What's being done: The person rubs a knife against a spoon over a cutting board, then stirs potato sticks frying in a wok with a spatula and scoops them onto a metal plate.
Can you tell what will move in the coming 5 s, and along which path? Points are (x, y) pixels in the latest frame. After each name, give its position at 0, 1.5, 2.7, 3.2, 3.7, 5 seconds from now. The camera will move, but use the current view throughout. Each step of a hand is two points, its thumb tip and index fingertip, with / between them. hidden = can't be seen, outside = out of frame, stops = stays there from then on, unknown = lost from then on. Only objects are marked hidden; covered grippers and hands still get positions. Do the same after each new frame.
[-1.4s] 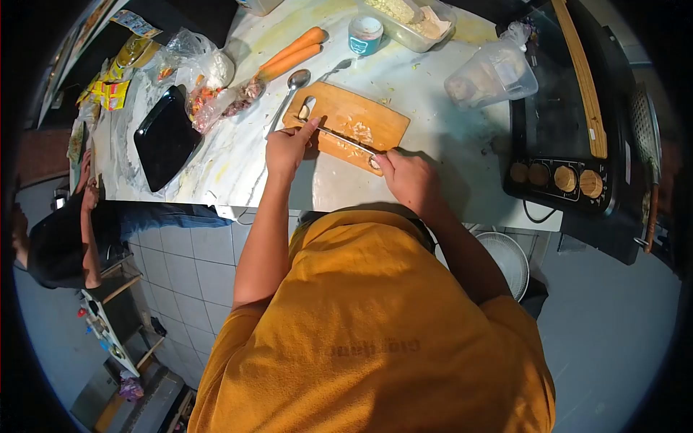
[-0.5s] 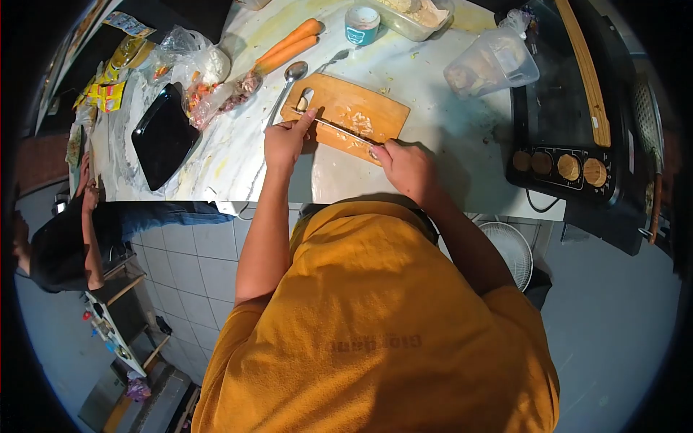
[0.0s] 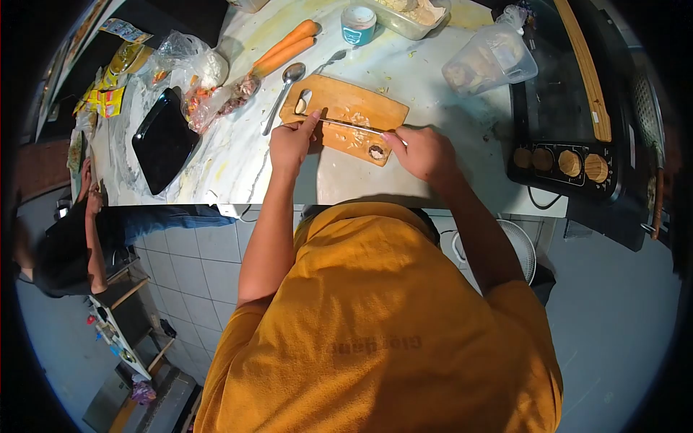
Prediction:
large steel kitchen knife: (363, 128) (361, 113) (358, 110) (358, 110) (357, 112) (358, 116)
right hand: (388, 136)/(405, 145) (389, 108)/(407, 114) (386, 109)/(398, 116) (385, 108)/(400, 114) (384, 110)/(403, 118) (385, 116)/(401, 123)

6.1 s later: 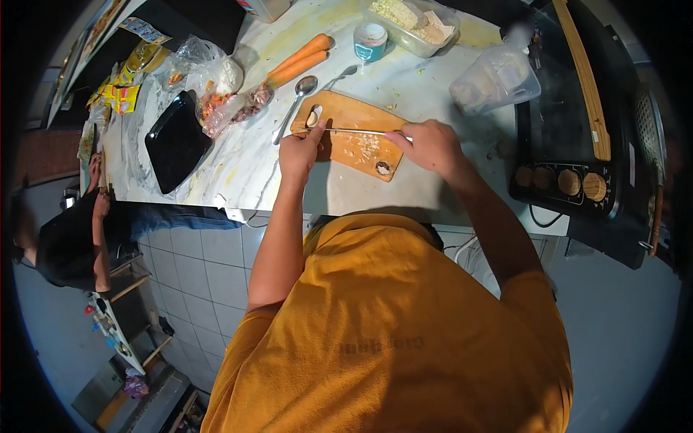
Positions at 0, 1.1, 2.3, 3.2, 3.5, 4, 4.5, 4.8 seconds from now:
large steel kitchen knife: (366, 132) (381, 132) (382, 137) (379, 140) (379, 144) (378, 148) (378, 132) (380, 136)
left hand: (323, 124)/(317, 151) (342, 117)/(328, 142) (338, 128)/(326, 154) (335, 130)/(325, 156) (337, 130)/(325, 156) (337, 129)/(324, 155) (293, 114)/(288, 110) (292, 115)/(289, 114)
right hand: (390, 137)/(410, 145) (411, 142)/(419, 143) (411, 142)/(422, 143) (405, 149)/(421, 153) (405, 154)/(418, 158) (401, 163)/(414, 167) (402, 161)/(411, 170) (403, 166)/(413, 179)

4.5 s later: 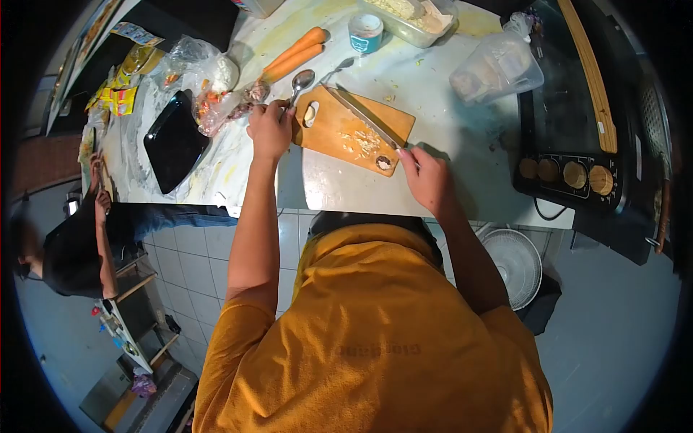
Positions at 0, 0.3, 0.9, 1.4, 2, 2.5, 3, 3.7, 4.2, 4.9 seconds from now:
large steel kitchen knife: (376, 124) (378, 129) (379, 131) (382, 146) (393, 153) (385, 151) (398, 152) (414, 151) (380, 124) (378, 126)
metal tablespoon: (293, 99) (296, 100) (360, 172) (351, 165) (341, 158) (369, 163) (363, 154) (331, 125) (323, 109) (326, 96)
left hand: (290, 109)/(285, 106) (288, 110)/(286, 109) (349, 184)/(346, 183) (345, 179)/(340, 176) (337, 176)/(332, 174) (353, 172)/(345, 172) (348, 167)/(343, 166) (321, 139)/(318, 141) (321, 120)/(317, 128) (338, 109)/(325, 119)
right hand: (402, 154)/(411, 163) (402, 160)/(413, 172) (403, 172)/(401, 186) (407, 182)/(401, 203) (420, 190)/(419, 206) (421, 182)/(429, 173) (430, 184)/(439, 175) (446, 177)/(457, 182) (407, 154)/(417, 163) (405, 155)/(417, 163)

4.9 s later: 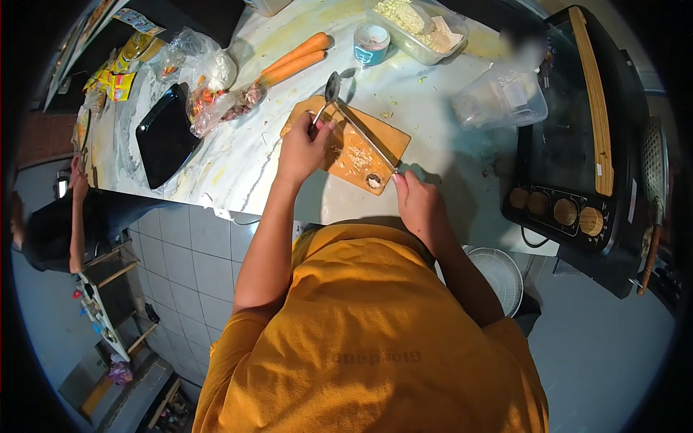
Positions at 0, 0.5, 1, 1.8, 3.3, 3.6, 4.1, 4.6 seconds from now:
metal tablespoon: (323, 108) (319, 113) (316, 114) (321, 115) (313, 116) stops
left hand: (333, 123)/(319, 132) (330, 127)/(317, 138) (326, 128)/(315, 138) (330, 129)/(319, 138) (324, 130)/(313, 141) stops

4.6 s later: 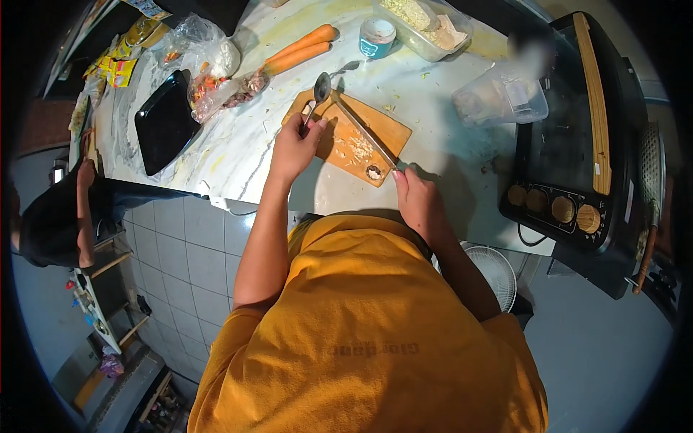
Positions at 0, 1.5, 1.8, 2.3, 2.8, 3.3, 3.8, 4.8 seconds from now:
metal tablespoon: (314, 108) (310, 104) (313, 111) (311, 119) (310, 124) (306, 125) stops
left hand: (324, 122)/(311, 134) (300, 118)/(296, 118) (305, 123)/(300, 123) (303, 130)/(298, 131) (301, 137)/(298, 137) (298, 138)/(294, 138) stops

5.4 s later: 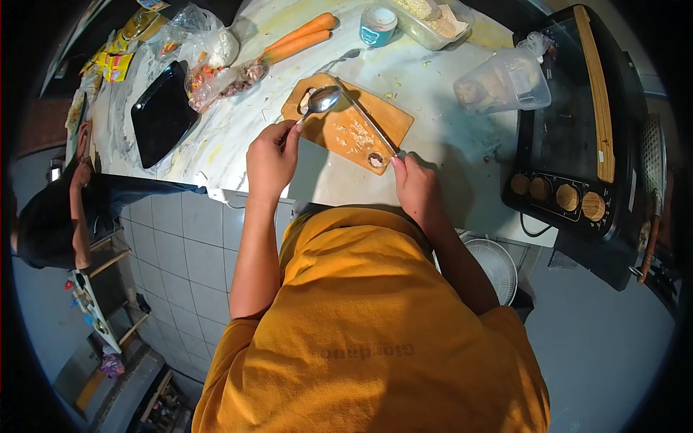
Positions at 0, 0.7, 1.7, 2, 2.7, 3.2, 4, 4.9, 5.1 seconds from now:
large steel kitchen knife: (374, 124) (371, 126) (375, 124) (383, 122) (387, 125) (368, 133) (376, 121) (404, 119) (403, 120)
metal tablespoon: (306, 114) (307, 115) (324, 138) (320, 131) (310, 149) (330, 154) (315, 140) (375, 8) (379, 9)
left hand: (299, 127)/(295, 127) (299, 128)/(296, 129) (312, 155)/(312, 151) (312, 146)/(310, 142) (299, 159)/(295, 158) (323, 161)/(317, 159) (299, 153)/(304, 154) (353, 15)/(351, 17) (358, 16)/(357, 18)
right hand: (395, 160)/(404, 169) (392, 161)/(402, 168) (393, 160)/(401, 168) (399, 166)/(405, 175) (403, 167)/(408, 175) (388, 175)/(392, 183) (399, 167)/(403, 180) (423, 166)/(415, 182) (422, 164)/(414, 180)

